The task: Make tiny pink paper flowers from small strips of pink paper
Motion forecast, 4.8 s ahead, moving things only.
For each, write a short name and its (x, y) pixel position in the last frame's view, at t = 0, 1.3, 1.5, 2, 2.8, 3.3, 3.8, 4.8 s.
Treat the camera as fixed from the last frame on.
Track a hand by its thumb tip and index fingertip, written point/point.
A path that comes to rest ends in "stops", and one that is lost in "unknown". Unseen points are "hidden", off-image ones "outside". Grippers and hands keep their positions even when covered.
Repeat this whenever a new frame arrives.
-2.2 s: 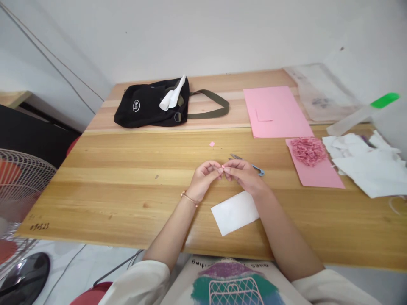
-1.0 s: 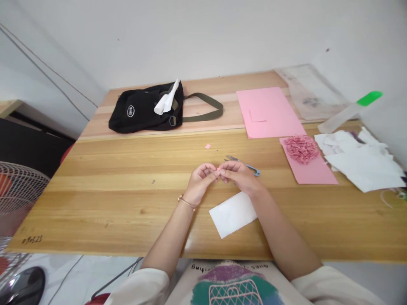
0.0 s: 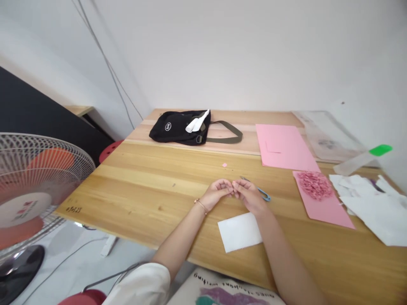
tiny folded pink paper piece: (233, 186) (260, 184) (259, 185) (263, 187) (278, 191) (280, 189) (277, 189) (268, 182)
left hand: (234, 189)/(231, 188) (231, 184)/(230, 187) (231, 184)/(230, 186) (259, 190)/(256, 192) (280, 196)/(278, 191) (286, 196)/(283, 191) (282, 192)/(276, 189) (267, 185)/(268, 184)
right hand: (233, 183)/(233, 187) (260, 184)/(259, 190) (259, 185)/(256, 189) (265, 187)/(262, 189) (279, 194)/(276, 197) (281, 193)/(278, 196) (277, 192)/(276, 195) (273, 190)/(266, 185)

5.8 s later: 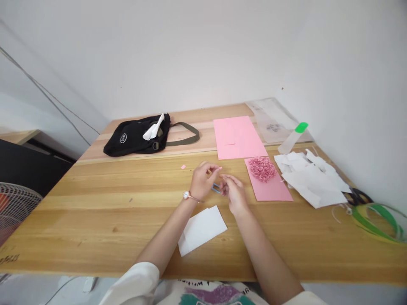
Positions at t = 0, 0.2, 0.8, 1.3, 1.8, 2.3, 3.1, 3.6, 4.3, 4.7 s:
tiny folded pink paper piece: (221, 168) (215, 170) (194, 189) (194, 188) (196, 187) (193, 187) (194, 186) (192, 186) (204, 180) (261, 172)
left hand: (219, 169)/(220, 171) (214, 171)/(214, 173) (193, 189)/(194, 191) (193, 189)/(195, 190) stops
right hand: (223, 177)/(221, 176) (221, 178)/(218, 179) (216, 179)/(217, 180) (198, 181)/(200, 183) (197, 184)/(198, 191) (192, 189)/(194, 186) (194, 188)/(194, 188) (192, 189)/(193, 187) (204, 179)/(206, 180) (260, 171)/(262, 172)

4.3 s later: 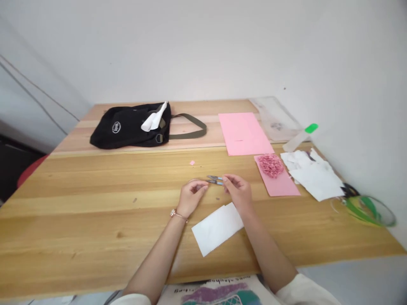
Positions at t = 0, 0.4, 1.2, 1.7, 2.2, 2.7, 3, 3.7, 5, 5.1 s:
tiny folded pink paper piece: (222, 177) (276, 169) (275, 171) (279, 171) (273, 173) (278, 171) (276, 170) hidden hidden hidden
left hand: (209, 187)/(209, 185) (208, 187)/(209, 185) (209, 188)/(210, 188) (209, 188)/(210, 189) (211, 189)/(211, 189) (210, 189)/(211, 189) (210, 189)/(211, 189) (210, 190)/(211, 190) (211, 192)/(210, 193) (210, 193)/(210, 193)
right hand: (224, 177)/(223, 177) (277, 169)/(277, 169) (276, 172)/(275, 170) (280, 172)/(279, 169) (275, 174)/(276, 172) (281, 173)/(281, 171) (278, 172)/(281, 172) (292, 171)/(290, 172) (271, 193)/(274, 194) (270, 192)/(274, 193)

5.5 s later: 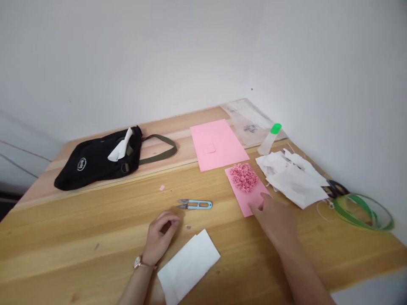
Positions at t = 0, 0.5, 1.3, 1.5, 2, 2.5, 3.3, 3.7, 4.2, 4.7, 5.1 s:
small pink paper square: (162, 187) (162, 187) (163, 197) (163, 199) (164, 206) (166, 205) (163, 200) (164, 201) (129, 204) (56, 264) (54, 257)
left hand: (178, 222)/(180, 223) (178, 223)/(182, 223) (169, 200)/(167, 189) (169, 200)/(166, 190) (152, 213)/(158, 203) (151, 203)/(156, 200) (158, 203)/(161, 199) (159, 203)/(162, 199) (98, 210)/(110, 215) outside (14, 283)/(19, 300)
right hand: (252, 203)/(258, 201) (230, 200)/(230, 198) (193, 195)/(191, 194) (191, 197)/(189, 196) (173, 209)/(174, 208) (164, 205)/(166, 206) (162, 204)/(161, 203) (163, 204)/(162, 204) (113, 209)/(118, 209) (21, 285)/outside (24, 270)/outside

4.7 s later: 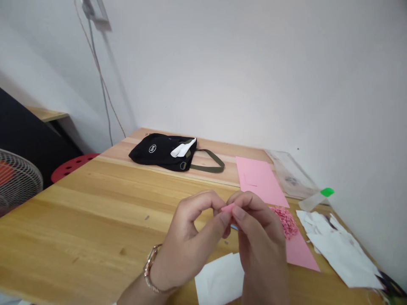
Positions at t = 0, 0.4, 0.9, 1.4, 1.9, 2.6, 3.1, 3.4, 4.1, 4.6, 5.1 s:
small pink paper square: (228, 208) (228, 203) (234, 224) (236, 214) (229, 203) (216, 193) (219, 197) (214, 197) (206, 198) (213, 206) (217, 212)
blue thread snips: (234, 226) (234, 226) (234, 226) (234, 226) (234, 226) (232, 221) (237, 213) (242, 205) (227, 222) (223, 221) (228, 224)
left hand: (229, 215)/(232, 226) (227, 206)/(233, 215) (227, 213)/(231, 230) (226, 212)/(232, 218) (229, 202)/(225, 212) (212, 195)/(214, 204) (215, 199)/(216, 209) (208, 200)/(210, 209) (201, 194)/(203, 209) (213, 202)/(206, 217) (217, 208)/(210, 223)
right hand: (233, 209)/(233, 218) (237, 202)/(231, 204) (240, 220)/(235, 217) (242, 209)/(240, 221) (236, 219)/(236, 214) (237, 227)/(234, 223) unknown

